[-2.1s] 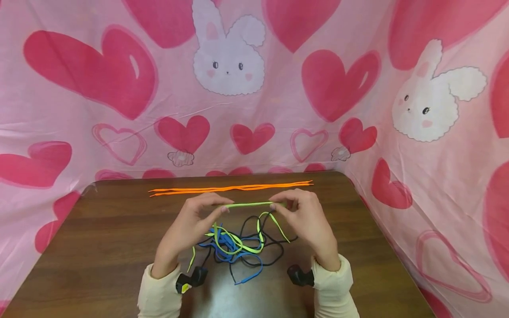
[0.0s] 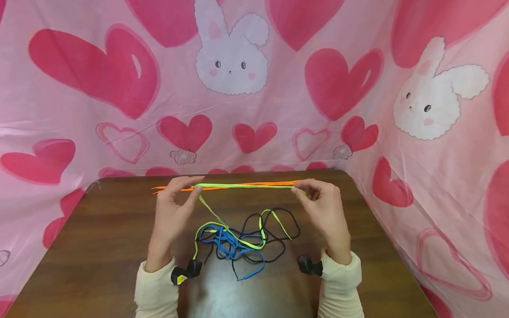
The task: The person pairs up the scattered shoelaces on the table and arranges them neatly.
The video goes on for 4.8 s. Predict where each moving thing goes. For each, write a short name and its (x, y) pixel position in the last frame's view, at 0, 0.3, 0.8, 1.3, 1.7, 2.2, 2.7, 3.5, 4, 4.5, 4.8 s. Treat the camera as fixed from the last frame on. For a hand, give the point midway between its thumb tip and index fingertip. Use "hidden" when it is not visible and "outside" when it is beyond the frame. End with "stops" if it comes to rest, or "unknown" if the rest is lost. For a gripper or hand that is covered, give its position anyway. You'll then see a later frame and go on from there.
neon green shoelace: (231, 185) (230, 184) (229, 185) (229, 183) (230, 182) (230, 184) (231, 191) (230, 197) stops
left hand: (200, 185) (198, 182) (190, 182) (181, 181) (175, 179) (170, 181) (165, 189) (156, 198) (146, 201) stops
right hand: (294, 190) (293, 190) (299, 189) (309, 188) (311, 187) (313, 186) (314, 188) (314, 188) (315, 191) (319, 198) (318, 198)

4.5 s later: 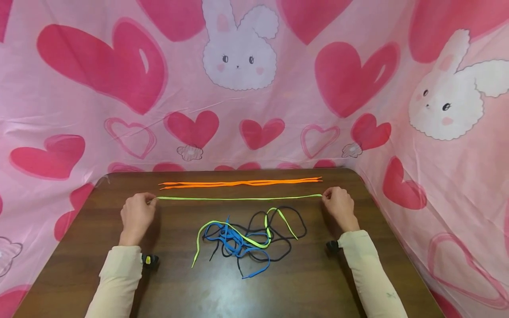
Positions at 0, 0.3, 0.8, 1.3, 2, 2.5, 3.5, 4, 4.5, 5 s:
left hand: (152, 199) (154, 198) (155, 200) (159, 194) (161, 192) (200, 209) (230, 235) (237, 237) (244, 239) (242, 234)
right hand: (326, 198) (325, 198) (323, 193) (324, 190) (322, 189) (291, 206) (253, 246) (254, 250) (251, 247) (252, 240)

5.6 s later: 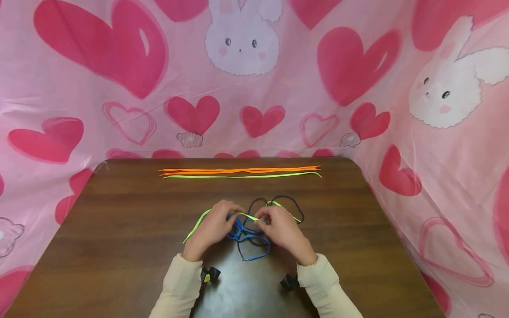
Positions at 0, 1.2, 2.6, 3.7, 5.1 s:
neon green shoelace: (249, 216) (247, 213) (246, 199) (241, 196) (238, 198)
left hand: (242, 217) (236, 211) (211, 196) (175, 194) (144, 196)
right hand: (255, 224) (259, 223) (281, 206) (304, 201) (328, 198)

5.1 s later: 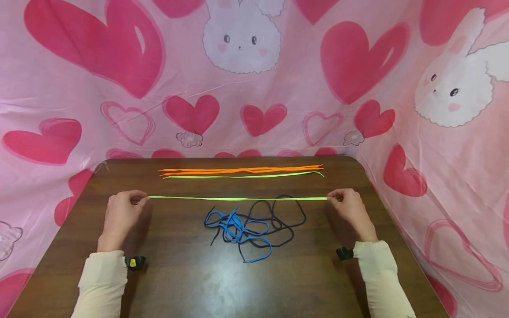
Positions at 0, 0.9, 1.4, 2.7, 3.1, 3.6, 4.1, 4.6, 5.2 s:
neon green shoelace: (239, 199) (238, 189) (240, 186) (242, 179) stops
black shoelace: (255, 204) (255, 204) (255, 204) (255, 204) (255, 204) (255, 204) (255, 204) (255, 216) (258, 211)
left hand: (143, 198) (142, 192) (147, 194) (155, 184) (160, 175) (212, 171) (245, 194) (252, 205) (257, 221)
right hand: (330, 199) (331, 190) (329, 186) (330, 182) (323, 177) (273, 195) (263, 212) (255, 221) (265, 215)

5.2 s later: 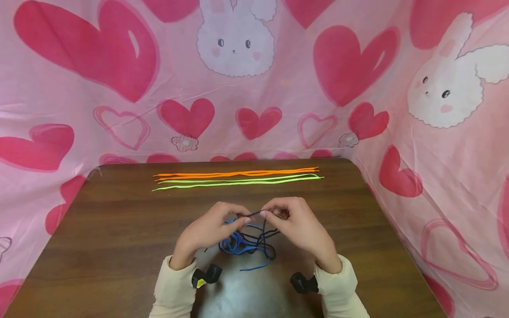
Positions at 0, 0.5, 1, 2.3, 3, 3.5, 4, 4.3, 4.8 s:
black shoelace: (254, 214) (249, 201) (241, 197) (231, 190) (226, 187) (224, 193) (221, 196) stops
left hand: (252, 223) (231, 201) (203, 185) (139, 172) (114, 176) (106, 182) (96, 194) (93, 195) (97, 199)
right hand: (260, 218) (271, 213) (273, 216) (299, 208) (322, 198) (330, 203) (338, 201) (343, 202) (345, 202)

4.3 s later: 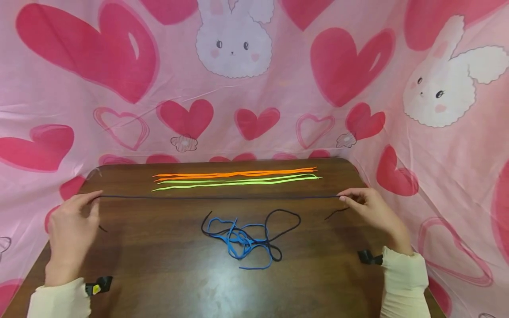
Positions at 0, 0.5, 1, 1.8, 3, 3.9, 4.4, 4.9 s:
left hand: (94, 196) (97, 200) (104, 204) (100, 191) (113, 201) (116, 198) (114, 202) (151, 196)
right hand: (340, 201) (343, 201) (347, 201) (346, 189) (340, 188) (341, 185) (341, 186) (313, 188)

